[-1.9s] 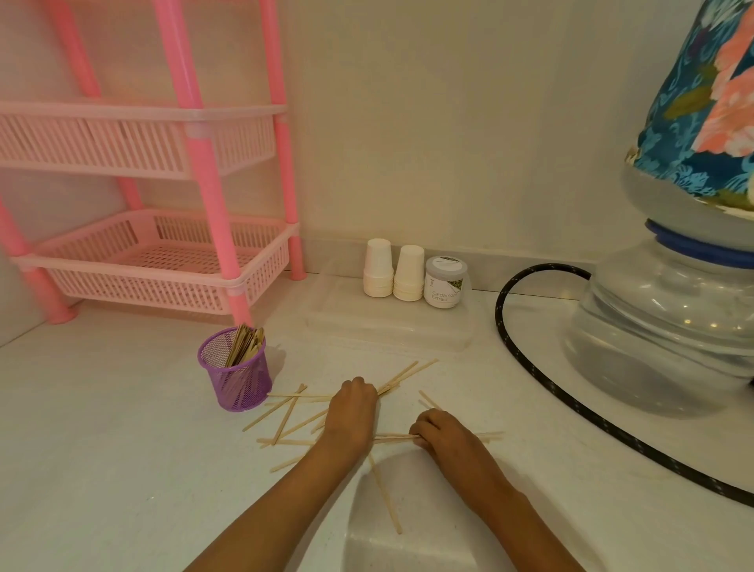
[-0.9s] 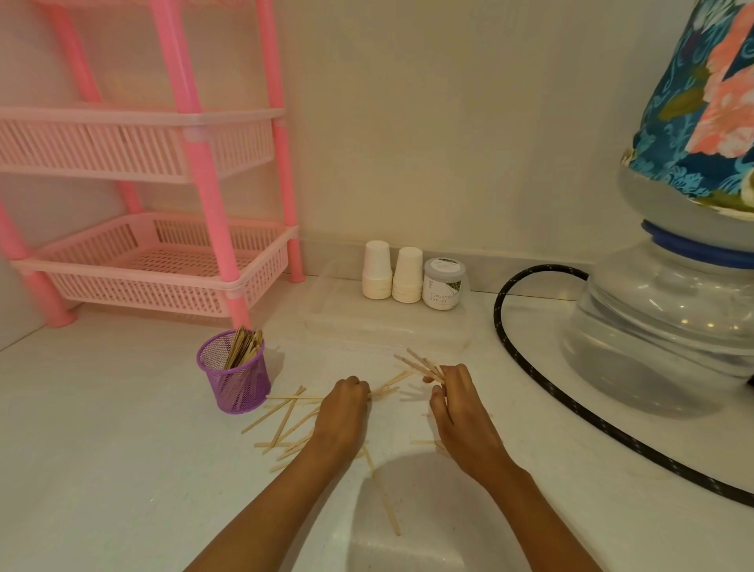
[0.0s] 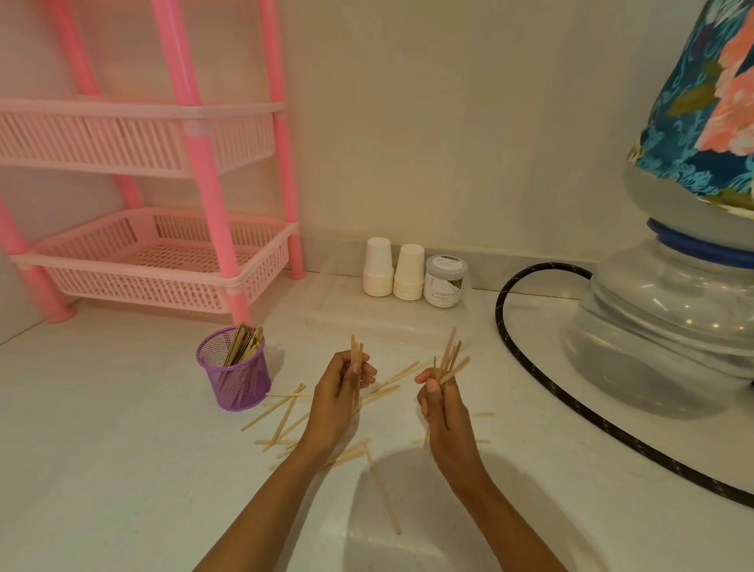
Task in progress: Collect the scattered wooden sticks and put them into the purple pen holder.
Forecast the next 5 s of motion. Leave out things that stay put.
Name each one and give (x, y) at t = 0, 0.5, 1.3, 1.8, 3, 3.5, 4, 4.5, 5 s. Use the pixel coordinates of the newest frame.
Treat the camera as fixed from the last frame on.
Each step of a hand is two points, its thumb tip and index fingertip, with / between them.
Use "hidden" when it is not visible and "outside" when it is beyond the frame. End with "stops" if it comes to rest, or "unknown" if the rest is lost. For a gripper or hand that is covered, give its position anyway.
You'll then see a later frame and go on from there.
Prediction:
bunch of wooden sticks: (445, 369) (431, 386) (425, 387) (414, 393) (386, 367) (383, 367) (367, 369) (293, 322) (234, 312)
bunch of wooden sticks: (356, 368) (363, 379) (381, 378) (363, 353) hidden hidden hidden hidden hidden
left hand: (357, 364)/(370, 361) (361, 377)/(376, 371) (409, 382)/(412, 366) (371, 347)/(391, 361) (394, 365)/(420, 374) (392, 365)/(417, 372) (362, 355)/(381, 363) (282, 294)/(300, 304) (238, 302)/(240, 315)
right hand: (430, 381)/(411, 384) (422, 403)/(408, 418) (417, 386)/(410, 399) (406, 393)/(402, 405) unknown

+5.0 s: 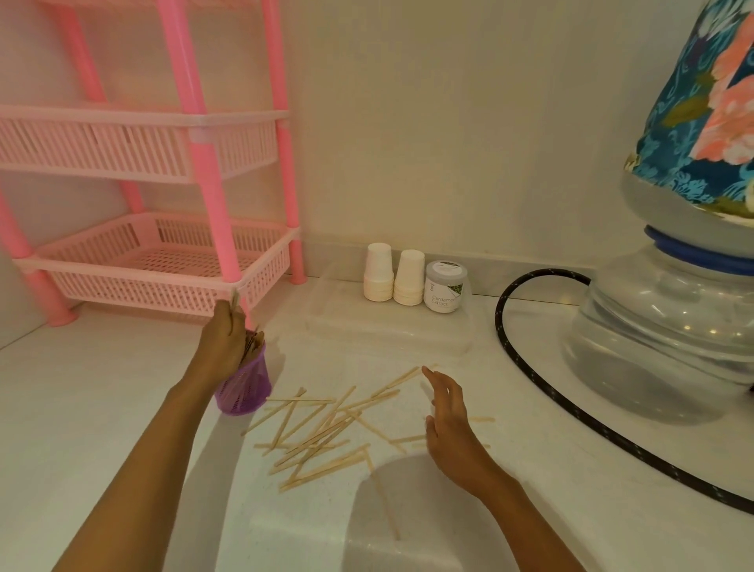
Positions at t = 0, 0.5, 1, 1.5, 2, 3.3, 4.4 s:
bunch of wooden sticks: (295, 420) (295, 420) (299, 420) (322, 405) (336, 406) (342, 362) (319, 337)
bunch of wooden sticks: hidden hidden hidden hidden hidden (332, 427) (311, 437)
left hand: (239, 306)/(241, 320) (323, 343)/(317, 331) (357, 456)/(329, 388) (349, 406)/(335, 374) (373, 418)/(345, 374) (333, 366)/(343, 369) (323, 334)/(328, 336)
right hand: (433, 421)/(420, 368) (389, 432)/(383, 392) (379, 463)/(382, 414) (457, 431)/(496, 413) (408, 441)/(435, 399) (420, 415)/(412, 419) (330, 415)/(296, 396)

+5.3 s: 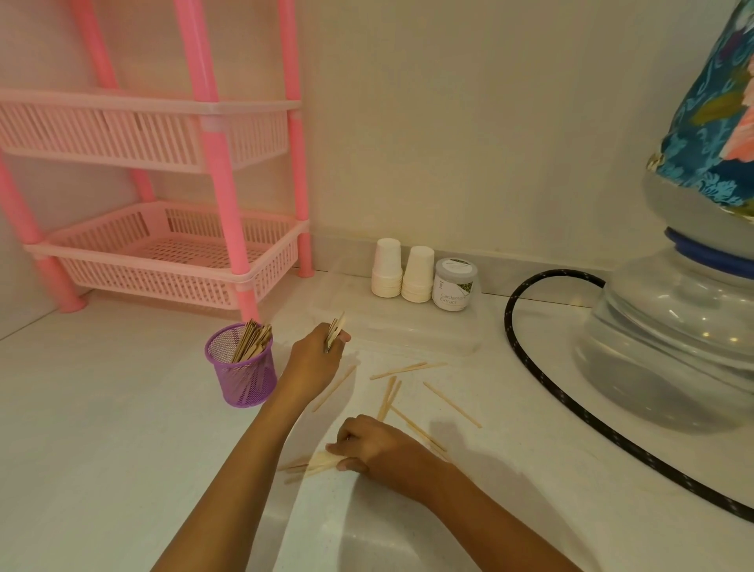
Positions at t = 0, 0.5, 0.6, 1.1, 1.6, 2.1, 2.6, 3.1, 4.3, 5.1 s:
bunch of wooden sticks: (335, 333) (318, 328) (295, 322) (196, 294) (216, 296) hidden hidden hidden hidden hidden
bunch of wooden sticks: (326, 460) (339, 451) (340, 447) (349, 449) (345, 460) (350, 457) (376, 395) (360, 373) (243, 332) hidden
left hand: (337, 333)/(346, 336) (319, 320)/(336, 323) (297, 305)/(314, 306) (198, 274)/(216, 281) (222, 279)/(234, 283) (268, 293)/(262, 277) (325, 347)/(323, 333) (362, 362)/(387, 363) (234, 306)/(233, 301) (404, 407)/(391, 399)
right hand: (343, 453)/(333, 432) (367, 494)/(355, 480) (384, 507)/(366, 487) (385, 500)/(374, 491) (347, 455)/(347, 442) (376, 452)/(360, 441) (379, 405)/(373, 407) (362, 376)/(353, 374) (433, 381)/(435, 364) (447, 432)/(436, 431)

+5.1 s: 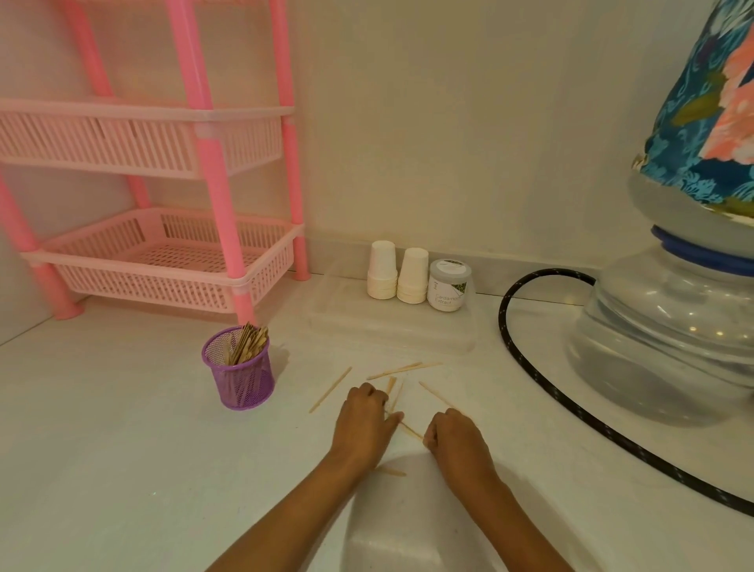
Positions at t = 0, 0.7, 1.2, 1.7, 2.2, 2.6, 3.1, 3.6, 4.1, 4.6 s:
bunch of wooden sticks: (388, 400) (394, 400) (391, 410) (392, 414) (383, 403) (358, 366) (337, 359) (330, 379) stops
bunch of wooden sticks: (424, 439) (437, 441) (446, 396) (439, 399) (417, 366) (398, 366) (409, 378) (403, 374) (389, 400) (385, 406)
left hand: (400, 406)/(387, 399) (390, 405)/(388, 412) (386, 418)/(384, 415) (376, 414)/(382, 412) (374, 402)/(379, 397) (349, 370)/(357, 373) (336, 361)/(350, 366) (335, 379)/(331, 377) (318, 382)/(322, 382) (329, 392)/(322, 389)
right hand: (443, 430)/(432, 429) (443, 446)/(443, 429) (448, 394)/(451, 395) (442, 390)/(446, 388) (416, 368)/(420, 357) (405, 366)/(402, 365) (417, 385)/(420, 383) (400, 382)/(403, 382) (388, 404)/(392, 408) (387, 416)/(382, 401)

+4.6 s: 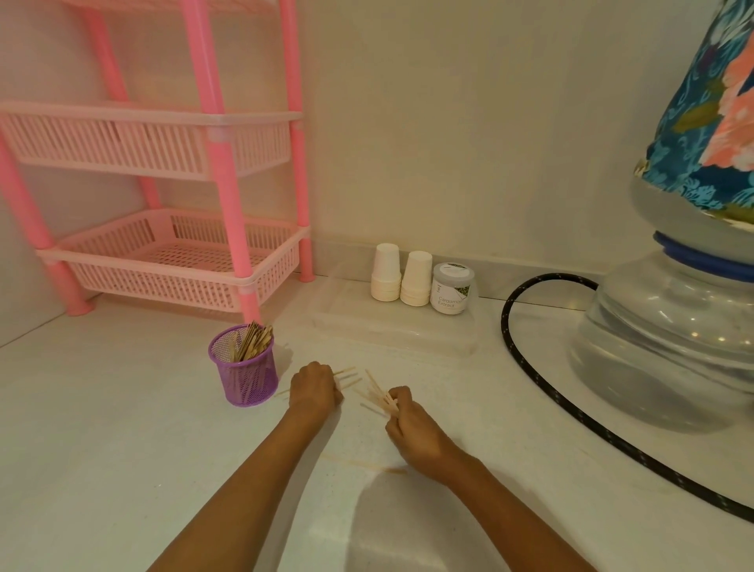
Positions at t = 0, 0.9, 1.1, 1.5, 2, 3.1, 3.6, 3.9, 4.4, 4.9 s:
bunch of wooden sticks: (333, 380) (332, 356) (338, 378) (380, 387) (368, 370) (337, 377) (335, 376) (357, 383) (359, 370) (361, 377)
bunch of wooden sticks: (385, 401) (384, 414) (389, 393) (385, 370) hidden hidden hidden hidden hidden hidden
left hand: (332, 391)/(325, 389) (328, 353)/(347, 360) (334, 354)/(349, 353) (372, 344)/(401, 364) (375, 358)/(393, 370) (319, 353)/(333, 356) (330, 352)/(343, 346) (358, 341)/(372, 354) (357, 344)/(372, 362) (369, 374)/(380, 382)
right hand: (388, 416)/(384, 401) (390, 418)/(388, 422) (391, 405)/(392, 404) (386, 375)/(383, 380) (372, 375)/(375, 361) (390, 404)/(385, 396) (400, 419)/(392, 417) (385, 384)/(382, 383) (389, 381)/(381, 376) (407, 390)/(398, 387)

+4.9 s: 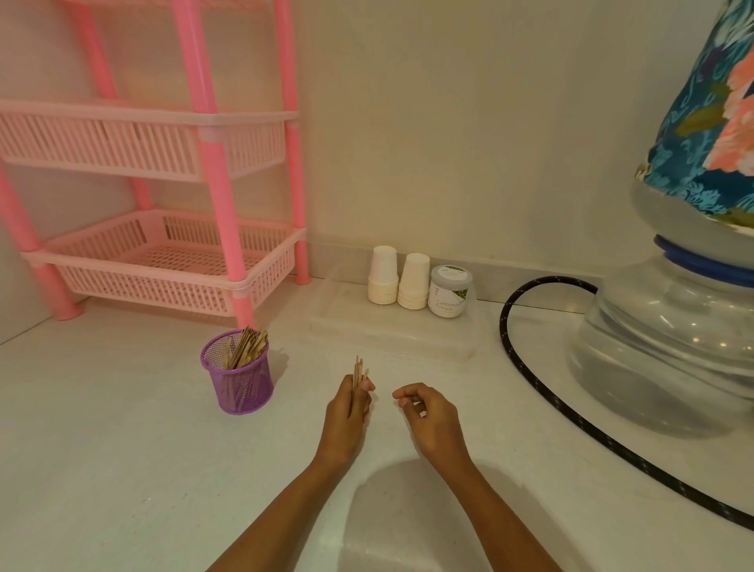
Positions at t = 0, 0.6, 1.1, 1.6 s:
left hand: (366, 381)/(377, 389) (375, 375)/(388, 379) (379, 368)/(376, 353) (383, 381)/(380, 368)
right hand: (405, 397)/(396, 393) (377, 369)/(362, 338) (373, 369)/(361, 358) (377, 377)/(368, 371)

